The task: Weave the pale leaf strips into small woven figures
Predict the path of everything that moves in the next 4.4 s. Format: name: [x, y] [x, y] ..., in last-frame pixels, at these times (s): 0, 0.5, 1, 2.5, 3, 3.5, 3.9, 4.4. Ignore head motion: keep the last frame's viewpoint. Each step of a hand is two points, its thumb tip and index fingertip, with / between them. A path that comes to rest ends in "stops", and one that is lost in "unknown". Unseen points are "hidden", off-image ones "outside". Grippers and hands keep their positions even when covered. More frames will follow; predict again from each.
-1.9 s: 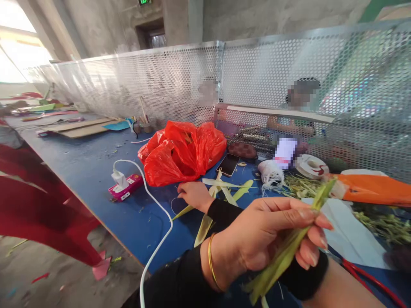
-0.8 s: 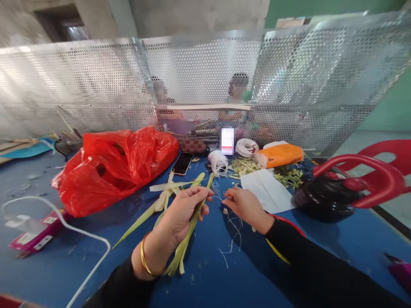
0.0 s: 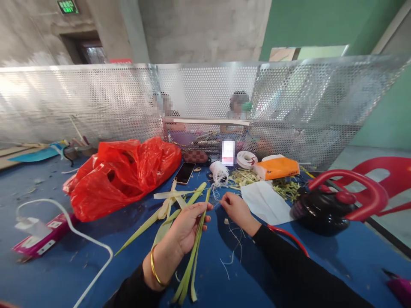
bunch of pale green leaf strips: [195, 250] [196, 251] [192, 271] [181, 273] [124, 235] [148, 201] [187, 231] [193, 222]
scissors with red and yellow handles: [283, 234] [283, 234] [262, 235] [241, 245] [255, 239] [267, 234] [270, 237] [268, 230]
piece of thin white string: [232, 234] [230, 237] [233, 251] stops
left hand: [208, 206]/[211, 206] [210, 209]/[214, 212] [208, 227]/[212, 232] [193, 231]/[194, 234] [141, 200]/[144, 200] [152, 201]/[156, 202] [209, 195]/[210, 199] [211, 192]/[211, 196]
right hand: [218, 198]/[219, 199] [223, 217]/[226, 219] [261, 242]/[258, 233] [239, 242]/[228, 239] unknown

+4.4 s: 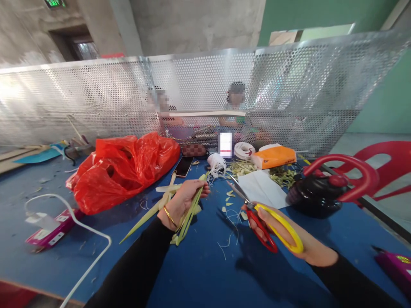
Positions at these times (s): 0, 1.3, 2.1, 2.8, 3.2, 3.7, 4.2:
bunch of pale green leaf strips: [191, 211] [190, 211] [187, 208] [186, 208] [186, 208] [186, 209] [154, 205]
scissors with red and yellow handles: [259, 214] [232, 194] [235, 192] [232, 192] [231, 190] [230, 191] [258, 209]
left hand: [208, 183]/[208, 186] [205, 183]/[204, 184] [198, 179]/[200, 181] [198, 179]/[199, 181] [199, 179]/[199, 181] [198, 179]/[200, 181] [174, 178]/[174, 181]
right hand: [258, 207]/[247, 213] [221, 194]/[234, 200] [224, 192]/[232, 197] [221, 192]/[230, 197] [220, 188]/[228, 195] [219, 191]/[230, 197] [243, 206]/[245, 203]

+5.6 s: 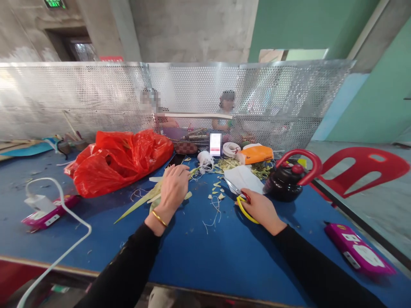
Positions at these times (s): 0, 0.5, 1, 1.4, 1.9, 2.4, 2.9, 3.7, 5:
bunch of pale green leaf strips: [154, 200] [160, 201] [159, 203] [159, 201] [164, 203] [167, 205] [173, 206] [214, 199] [210, 194]
scissors with red and yellow handles: [241, 200] [241, 199] [242, 200] [242, 199] [247, 197] [251, 195] [243, 191] stops
left hand: [190, 173]/[193, 176] [191, 179]/[193, 184] [192, 181]/[193, 186] [191, 181]/[193, 186] [196, 186]/[199, 191] [200, 189]/[202, 196] [208, 196]/[210, 203] [210, 201]/[212, 208] [209, 197]/[209, 204]
right hand: [239, 199]/[241, 192] [241, 199]/[244, 188] [239, 199]/[243, 191] [241, 199]/[243, 191] [247, 196]/[249, 190] [254, 196]/[256, 195] [236, 194]/[235, 188] [223, 201]/[222, 201] [224, 205]/[226, 208]

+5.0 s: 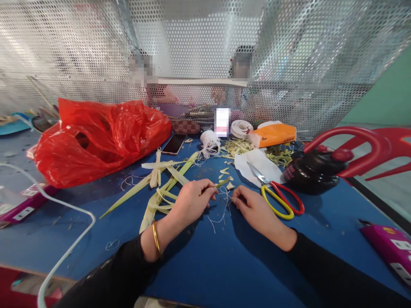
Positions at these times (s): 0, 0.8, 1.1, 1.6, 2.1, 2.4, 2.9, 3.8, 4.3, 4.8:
bunch of pale green leaf strips: [217, 186] [220, 186] [220, 188] [210, 203] [213, 205] [213, 203] [207, 198] [229, 196] [239, 215] [225, 189]
piece of thin white string: [222, 212] [221, 214] [224, 210] [229, 198] [227, 210] [227, 207] [226, 203] [225, 211] [230, 201] [226, 209]
left hand: [215, 190]/[216, 199] [218, 190]/[221, 195] [222, 191]/[223, 198] [226, 193]/[222, 202] [227, 194]/[223, 203] [228, 196]/[224, 203] [217, 187]/[219, 192] [225, 201]/[226, 209] [236, 217]/[237, 227] [225, 193]/[225, 201]
right hand: [234, 198]/[236, 202] [228, 200]/[231, 205] [233, 194]/[236, 200] [246, 185]/[245, 185] [234, 197]/[228, 194] [230, 200]/[232, 208] [238, 194]/[240, 202] [237, 199]/[239, 205] [231, 203]/[240, 212] [234, 207]/[239, 221]

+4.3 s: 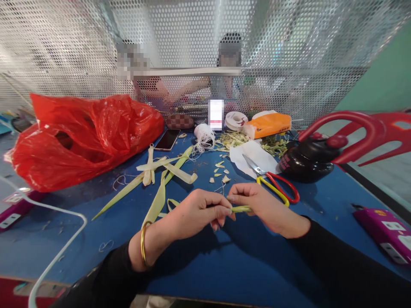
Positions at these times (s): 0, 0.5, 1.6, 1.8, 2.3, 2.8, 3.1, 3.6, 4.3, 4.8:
bunch of pale green leaf strips: [234, 209] [219, 183] [220, 184] [223, 188] [225, 191] [226, 192] [225, 200] [234, 210] [225, 188] [227, 190]
piece of thin white string: [223, 195] [220, 203] [218, 206] [215, 214] [213, 215] [212, 217] [219, 211] [229, 198] [218, 208] [214, 217]
left hand: [230, 210]/[232, 220] [219, 187]/[219, 195] [217, 188]/[219, 196] [220, 191]/[223, 200] [222, 192]/[225, 195] [220, 193]/[225, 197] [222, 201]/[228, 207] [228, 209]/[232, 214] [223, 191]/[225, 193] [223, 192]/[226, 193]
right hand: [225, 197]/[235, 205] [228, 201]/[234, 214] [227, 203]/[228, 213] [229, 204]/[225, 214] [224, 217]/[219, 226] [224, 218]/[223, 231] [235, 199]/[237, 212] [227, 190]/[231, 200] [227, 210]/[223, 216] [225, 218]/[222, 229]

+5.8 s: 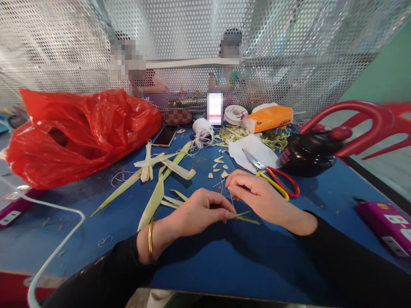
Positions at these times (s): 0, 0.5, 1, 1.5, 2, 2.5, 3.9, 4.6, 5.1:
bunch of pale green leaf strips: [238, 216] [221, 181] [225, 185] [220, 184] [204, 195] [211, 198] [209, 190] [216, 194] [206, 211]
piece of thin white string: [230, 198] [215, 203] [212, 211] [212, 211] [216, 202] hidden [217, 196] [222, 190] [220, 197]
left hand: [232, 215]/[235, 219] [216, 185]/[218, 188] [219, 189]/[223, 190] [219, 189]/[222, 190] [218, 185]/[216, 184] [225, 188]/[223, 188] [219, 181]/[217, 185] [225, 198]/[222, 201] [228, 203]/[223, 204]
right hand: [231, 186]/[237, 199] [222, 197]/[227, 210] [223, 206]/[228, 218] [222, 202]/[225, 214] [224, 193]/[223, 198] [215, 200]/[215, 205] [225, 193]/[226, 188] [226, 187]/[226, 195] [222, 193]/[225, 200]

